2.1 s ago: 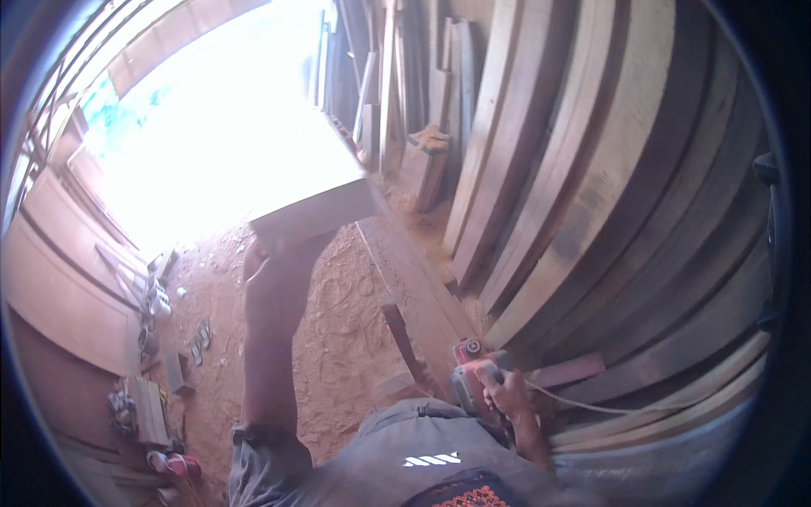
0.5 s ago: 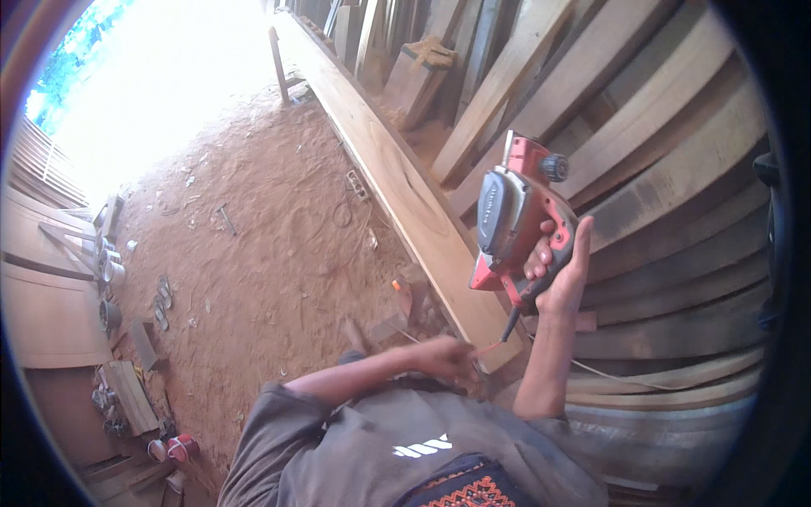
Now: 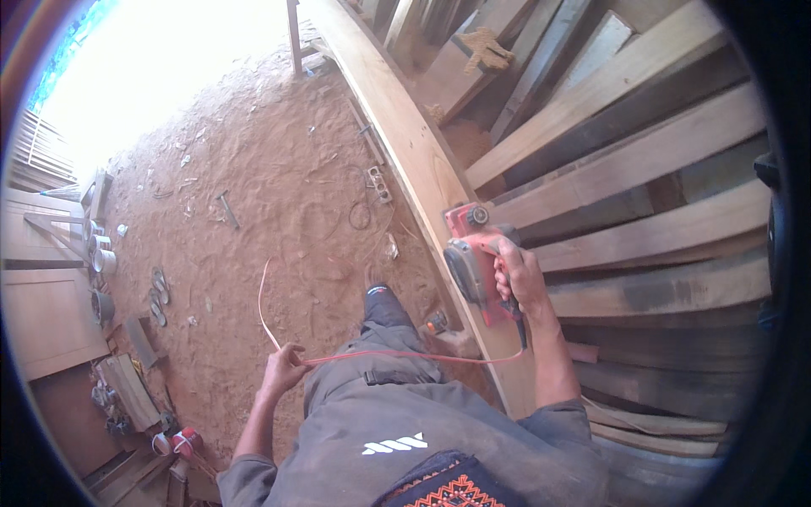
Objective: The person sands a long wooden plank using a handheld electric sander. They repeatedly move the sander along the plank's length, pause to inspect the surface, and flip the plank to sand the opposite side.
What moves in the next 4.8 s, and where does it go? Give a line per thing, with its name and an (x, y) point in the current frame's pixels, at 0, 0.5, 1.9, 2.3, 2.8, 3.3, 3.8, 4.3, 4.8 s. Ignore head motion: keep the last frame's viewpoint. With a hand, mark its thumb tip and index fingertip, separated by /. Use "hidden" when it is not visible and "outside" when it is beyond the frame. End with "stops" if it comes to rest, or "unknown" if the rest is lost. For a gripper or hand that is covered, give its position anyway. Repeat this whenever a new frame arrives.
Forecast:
red and gray electric sander: (479, 262) (377, 57) (477, 215) (477, 217) (374, 49) (377, 69) (380, 73) (406, 103) (488, 248)
orange power cord: (380, 354) (360, 207) (385, 281) (402, 268) (360, 192) (354, 189) (363, 200) (384, 215) (416, 275)
left hand: (312, 367)/(301, 353) (316, 277)/(309, 277) (324, 270)/(319, 258) (334, 243)/(332, 228) (297, 217)/(292, 220) (294, 210)/(289, 213) (315, 215)/(311, 218) (300, 245)/(296, 242) (360, 249)/(360, 234)
right hand: (501, 241)/(496, 266) (381, 26)/(377, 46) (497, 215)/(494, 243) (502, 218)/(499, 245) (381, 27)/(377, 47) (390, 61)/(383, 67) (396, 50)/(401, 76) (414, 82)/(415, 109) (511, 255)/(507, 279)

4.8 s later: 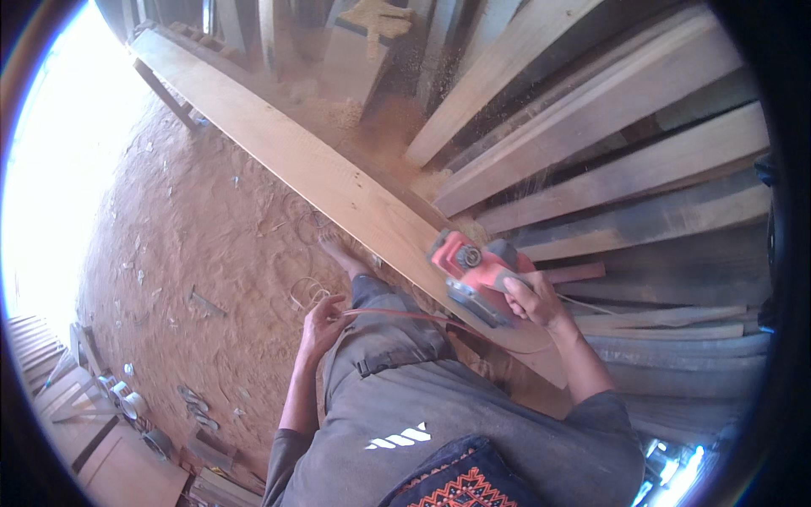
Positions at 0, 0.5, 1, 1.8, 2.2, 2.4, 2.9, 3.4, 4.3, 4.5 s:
red and gray electric sander: (482, 279) (257, 112) (342, 194) (228, 95) (396, 209) (498, 296) (413, 225) (271, 116) (165, 47) (148, 41)
orange power cord: (418, 316) (319, 274) (352, 299) (276, 224) (370, 303) (416, 325) (375, 304) (288, 208) (200, 135) (187, 123)
left hand: (352, 316)/(342, 298) (281, 331)/(276, 330) (300, 329)/(291, 327) (268, 320)/(265, 321) (291, 310)/(281, 300) (353, 315)/(346, 295) (277, 316)/(266, 301) (211, 226)/(205, 220) (163, 156)/(163, 156) (148, 167)/(150, 173)
right hand: (509, 280)/(512, 301) (249, 76)/(260, 102) (361, 165)/(385, 199) (214, 59)/(218, 82) (415, 200)/(416, 223) (525, 302)/(528, 322) (437, 214)/(450, 243) (279, 100)/(294, 122) (168, 31)/(168, 47) (149, 24)/(151, 35)

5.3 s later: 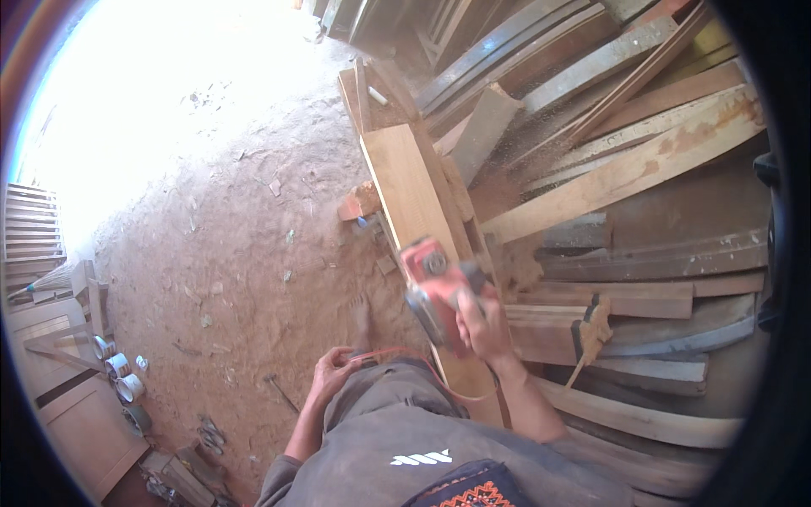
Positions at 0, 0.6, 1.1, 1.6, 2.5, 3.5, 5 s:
long light wooden plank: (465, 368) (465, 368) (465, 368) (465, 368) (465, 368) (465, 368) outside
red and gray electric sander: (442, 294) (446, 262) (507, 471) (482, 370) (507, 501) outside outside
orange power cord: (418, 357) (433, 365) (480, 485) (468, 474) outside outside outside
left hand: (358, 363)/(351, 353) (347, 380)/(340, 372) (421, 442)/(424, 425) (386, 464)/(378, 455) (409, 500)/(404, 489) outside outside
right hand: (463, 295)/(459, 321) (465, 228)/(448, 251) (518, 477)/(511, 481) (499, 351)/(480, 355) (520, 503)/outside outside outside

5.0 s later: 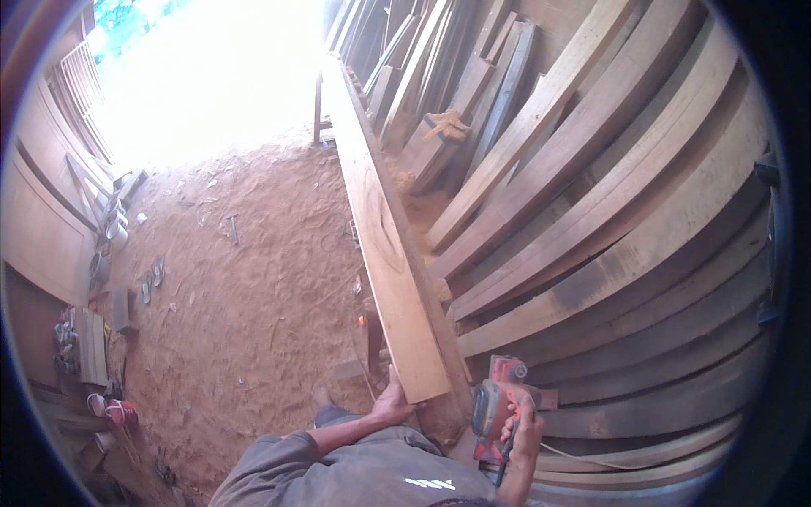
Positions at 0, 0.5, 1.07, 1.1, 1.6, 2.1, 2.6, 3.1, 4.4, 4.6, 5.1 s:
long light wooden plank: (370, 209) (357, 216) (374, 223) (375, 226) (373, 155) (369, 153) (412, 152) (435, 153) (392, 156) (356, 159) (361, 190)
red and gray electric sander: (501, 406) (495, 406) (488, 407) (486, 408) (467, 399) (456, 386) (449, 388) stops
left hand: (427, 403)/(398, 360) (395, 370)/(388, 364) (362, 354)/(374, 335) (337, 344)/(362, 320) (327, 250)/(348, 208) (311, 250)/(342, 205) (411, 250)/(407, 189) (416, 236)/(438, 199) (344, 248)/(368, 206) (294, 241)/(325, 206) (272, 303)/(328, 249)
right hand: (529, 399)/(512, 411) (520, 396)/(506, 409) (497, 406)/(492, 413) (494, 406)/(488, 413) (473, 395)/(468, 405) (461, 386)/(460, 394) (457, 383)/(456, 398) stops

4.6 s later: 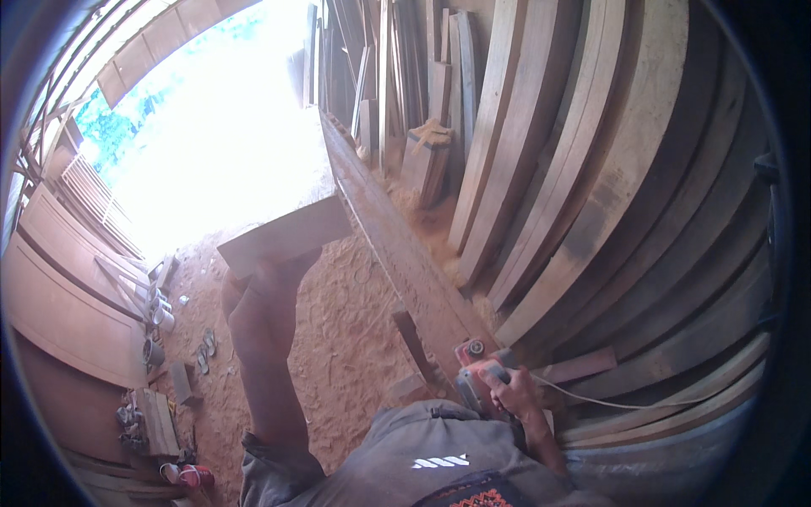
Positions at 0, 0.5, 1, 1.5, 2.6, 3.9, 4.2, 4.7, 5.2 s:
long light wooden plank: (285, 190) (301, 211) (389, 242) stops
red and gray electric sander: (482, 376) (483, 377) (490, 363) (397, 258) (329, 148) (322, 147) (341, 184) (320, 137) (357, 203)
orange power cord: (589, 401) (589, 401) (589, 401) (389, 349) (312, 200) (301, 197) (312, 211) (301, 176) (314, 221)
left hand: (252, 257)/(281, 231) (252, 306)/(296, 263) (415, 393)/(412, 371) (369, 360)/(370, 352) (280, 260)/(278, 262) (278, 233)/(276, 235) (301, 227)/(304, 230) (275, 230)/(273, 233) (304, 242)/(308, 239)
right hand: (484, 372)/(491, 389) (486, 373)/(491, 390) (511, 357)/(506, 365) (421, 237)/(415, 262) (328, 130)/(327, 142) (326, 135)/(327, 149) (345, 174)/(344, 186) (319, 121)/(320, 130) (363, 193)/(363, 209)

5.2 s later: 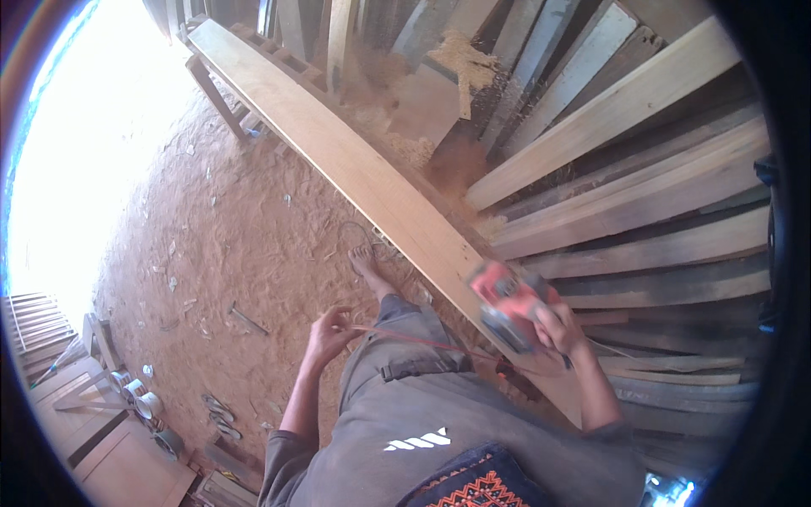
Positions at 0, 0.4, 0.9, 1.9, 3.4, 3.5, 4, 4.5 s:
long light wooden plank: (374, 190) (374, 190) (374, 190) (374, 190) (336, 162) (340, 164) (274, 258) (267, 342)
red and gray electric sander: (513, 307) (492, 281) (337, 128) (397, 177) (479, 252) (487, 254) (457, 276) (366, 322)
orange power cord: (424, 341) (413, 331) (371, 260) (364, 292) hidden hidden hidden hidden
left hand: (360, 329)/(351, 311) (342, 325)/(332, 308) (302, 288)/(294, 284) (296, 290)/(290, 278) (320, 183)/(361, 142) (319, 184)/(359, 142) (256, 278)/(274, 230) (229, 407)/(198, 371)
right hand: (540, 307)/(544, 333) (519, 276)/(523, 303) (352, 106)/(366, 130) (422, 163)/(415, 189) (511, 232)/(495, 256) (517, 238)/(500, 259) (487, 280)/(471, 288) (382, 317)/(378, 332)

